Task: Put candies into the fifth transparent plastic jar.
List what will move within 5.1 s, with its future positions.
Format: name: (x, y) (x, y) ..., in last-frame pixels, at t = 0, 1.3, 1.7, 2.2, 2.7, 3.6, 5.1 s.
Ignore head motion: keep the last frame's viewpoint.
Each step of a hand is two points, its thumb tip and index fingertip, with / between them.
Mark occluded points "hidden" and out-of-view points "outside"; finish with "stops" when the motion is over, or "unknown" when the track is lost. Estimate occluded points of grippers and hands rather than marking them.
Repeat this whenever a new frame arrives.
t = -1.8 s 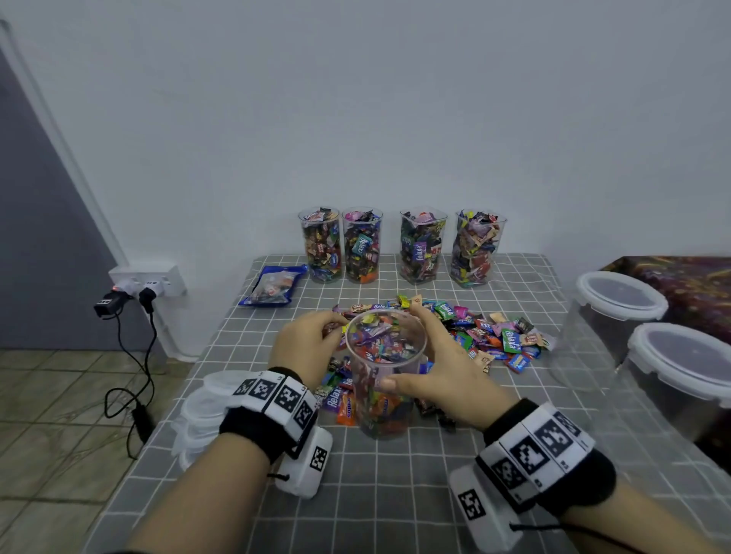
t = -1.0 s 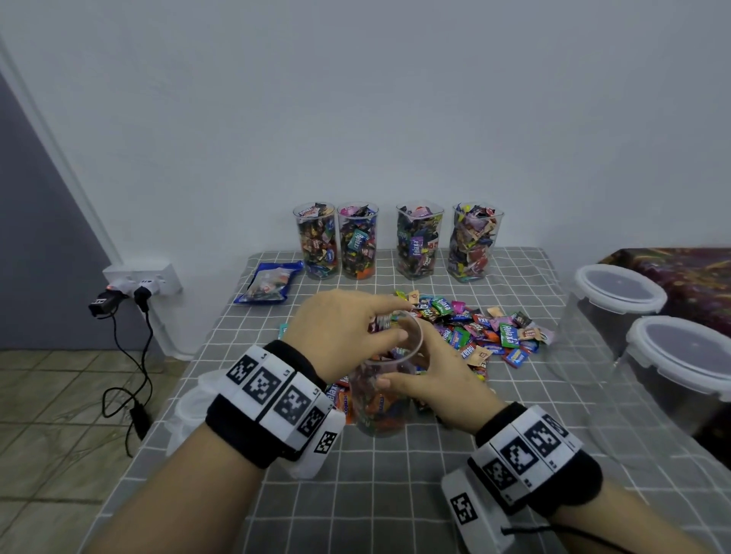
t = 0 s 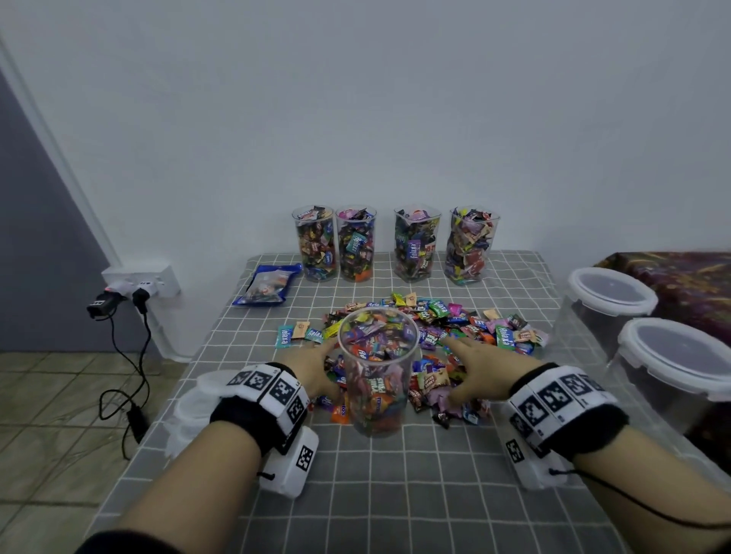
pile of wrapped candies: (436, 348) (430, 346) (428, 345) (428, 368) stops
handful of wrapped candies: hidden (429, 368) (435, 361) (430, 308) (381, 307) hidden hidden
handful of wrapped candies: hidden hidden (329, 354) (322, 329) (322, 309) (331, 289) hidden
left hand: (341, 401)/(342, 346) (331, 360)/(332, 370) (322, 352)/(334, 349) (316, 330)/(326, 314) (318, 310)/(324, 292) (331, 293)/(343, 279) (335, 306)/(346, 278)
right hand: (446, 400)/(438, 333) (436, 373)/(431, 369) (439, 363)/(432, 359) (430, 312)/(427, 311) (387, 313)/(380, 306) (372, 381)/(395, 296) (405, 390)/(405, 318)

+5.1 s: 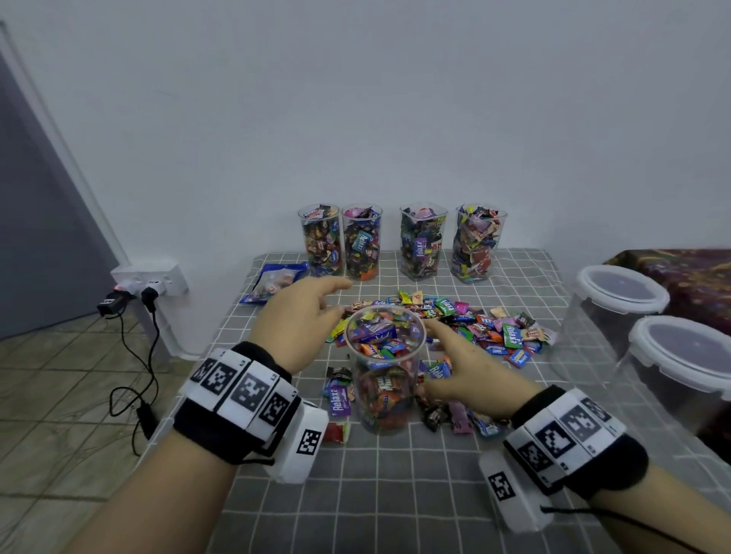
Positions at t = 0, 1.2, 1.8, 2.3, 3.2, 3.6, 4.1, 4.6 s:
pile of wrapped candies: (455, 331) (440, 339) (441, 339) (465, 333) stops
handful of wrapped candies: hidden hidden (436, 376) (442, 369) (420, 298) (372, 325) hidden hidden
handful of wrapped candies: hidden hidden (342, 395) (336, 388) (319, 327) (319, 318) (332, 290) (388, 312)
left hand: (342, 304)/(353, 276) (334, 429)/(355, 379) (330, 401)/(346, 386) (326, 379)/(337, 381) (313, 333)/(327, 324) (320, 328)/(334, 320) (333, 300)/(350, 289) (386, 314)/(404, 301)
right hand: (412, 388)/(411, 316) (425, 422)/(414, 360) (448, 377)/(439, 373) (453, 359)/(448, 362) (417, 290)/(410, 291) (375, 330)/(369, 334) (377, 365)/(400, 298) (375, 372)/(395, 311)

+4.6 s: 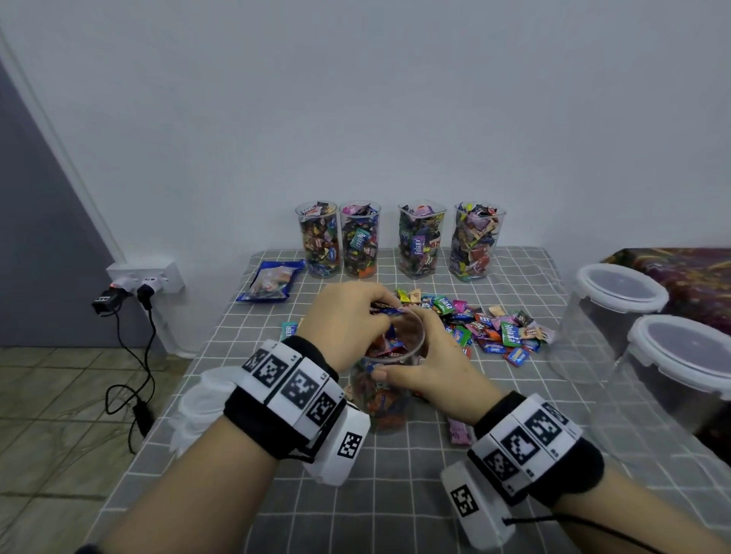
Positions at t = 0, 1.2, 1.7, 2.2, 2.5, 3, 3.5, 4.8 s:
pile of wrapped candies: (461, 331) (436, 338) (431, 337) (432, 344) (431, 345) (430, 343) (430, 343) (451, 325)
handful of wrapped candies: hidden hidden hidden hidden hidden hidden (431, 350) (385, 298)
left hand: (384, 312)/(402, 300) (314, 318)/(299, 324) (349, 333)/(345, 314) (358, 353)/(358, 336) (348, 356)/(344, 338) (343, 344)/(337, 356) (348, 343)/(350, 355) (352, 331)/(353, 331)
right hand: (373, 370)/(393, 309) (474, 312)/(496, 319) (429, 327)/(440, 304) (424, 329)/(411, 326) (433, 363)/(425, 321) (420, 382)/(413, 342) (437, 347)/(423, 345) (392, 304)/(371, 296)

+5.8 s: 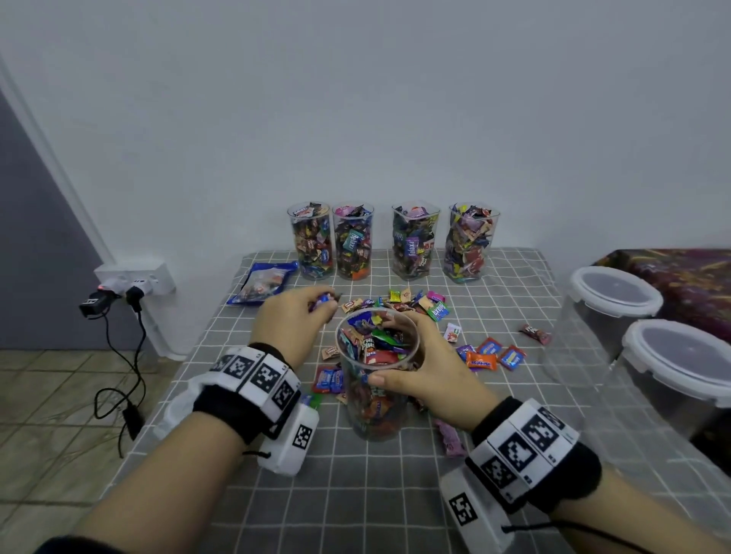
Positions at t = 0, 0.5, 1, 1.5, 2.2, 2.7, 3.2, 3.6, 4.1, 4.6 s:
pile of wrapped candies: (436, 334) (436, 334) (436, 334) (436, 334) (436, 334) (427, 350) (424, 347) (424, 350) (436, 340) (436, 340)
handful of wrapped candies: (323, 302) (374, 289) hidden hidden hidden hidden hidden hidden hidden hidden
handful of wrapped candies: hidden hidden hidden hidden hidden hidden hidden (431, 364) (442, 349) (414, 294)
handful of wrapped candies: hidden hidden hidden hidden hidden hidden hidden hidden (334, 338) (334, 303)
left hand: (334, 296)/(334, 286) (388, 279)/(398, 268) (390, 284)/(395, 272) (392, 300)/(399, 298) (326, 315)/(334, 300) (340, 409)/(343, 359) (345, 383)/(341, 372) (337, 363)/(335, 364) (332, 336)/(332, 346) (334, 300)/(336, 294)
right hand: (368, 377)/(387, 317) (367, 371)/(386, 311) (364, 370)/(387, 306) (367, 370)/(388, 309) (409, 400)/(399, 334) (423, 418)/(422, 340) (422, 396)/(412, 353) (435, 365)/(429, 359) (452, 348)/(447, 351) (423, 292)/(428, 297)

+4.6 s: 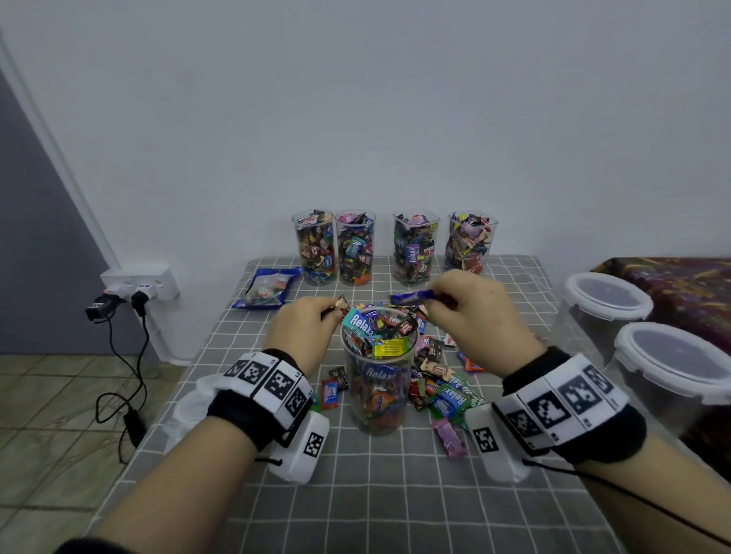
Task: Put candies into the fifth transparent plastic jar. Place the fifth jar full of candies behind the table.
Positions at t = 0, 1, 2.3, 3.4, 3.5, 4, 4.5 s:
clear plastic jar of candies: (379, 371) (379, 371) (380, 371) (381, 371) (379, 371) (380, 369) (322, 275)
handful of wrapped candies: (338, 306) (362, 281) (384, 328) hidden hidden hidden hidden
left hand: (339, 303)/(340, 297) (361, 277)/(366, 269) (379, 334)/(387, 319) (387, 309)/(369, 273) (392, 334)/(344, 275) (401, 377)/(374, 320) (344, 259)/(302, 239)
right hand: (425, 294)/(429, 300) (369, 379)/(389, 307) (374, 378)/(387, 314) (373, 398)/(380, 331) (379, 408)/(384, 342) (402, 420)/(419, 350) (404, 419)/(422, 354)

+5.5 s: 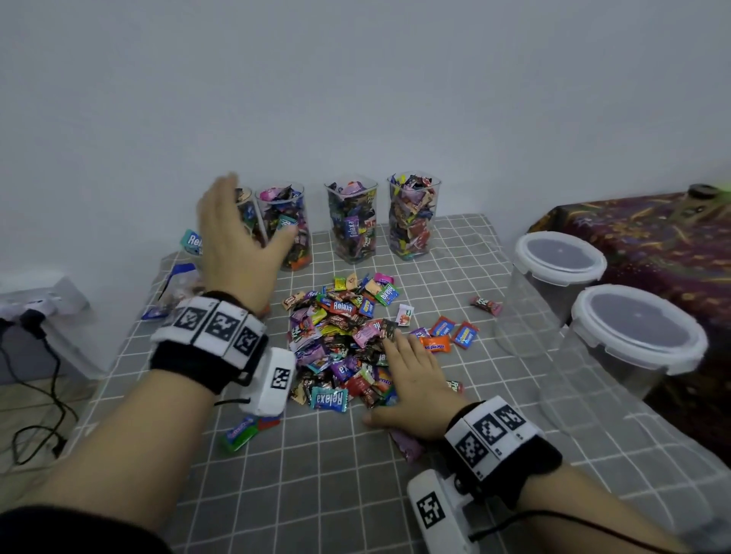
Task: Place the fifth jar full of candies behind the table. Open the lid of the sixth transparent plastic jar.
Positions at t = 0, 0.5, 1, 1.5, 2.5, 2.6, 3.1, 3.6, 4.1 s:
empty clear plastic jar with white lid: (545, 292) (545, 292) (551, 294) (537, 292) (332, 404) (331, 405) (326, 404) (332, 397) (333, 398)
left hand: (287, 222)/(227, 173) (497, 248)/(459, 200) (602, 291)/(540, 244) (581, 287)/(521, 241) (346, 431)/(308, 326) (342, 428)/(304, 330) (297, 355)/(289, 315) (287, 342)/(291, 368) (284, 338)/(286, 375)
right hand: (359, 412)/(382, 330) (430, 422)/(457, 357) (475, 452)/(472, 375) (463, 447)/(478, 373) (408, 482)/(415, 394) (409, 483)/(417, 392) (425, 399)/(428, 383) (329, 316)/(330, 335) (324, 318)/(352, 339)

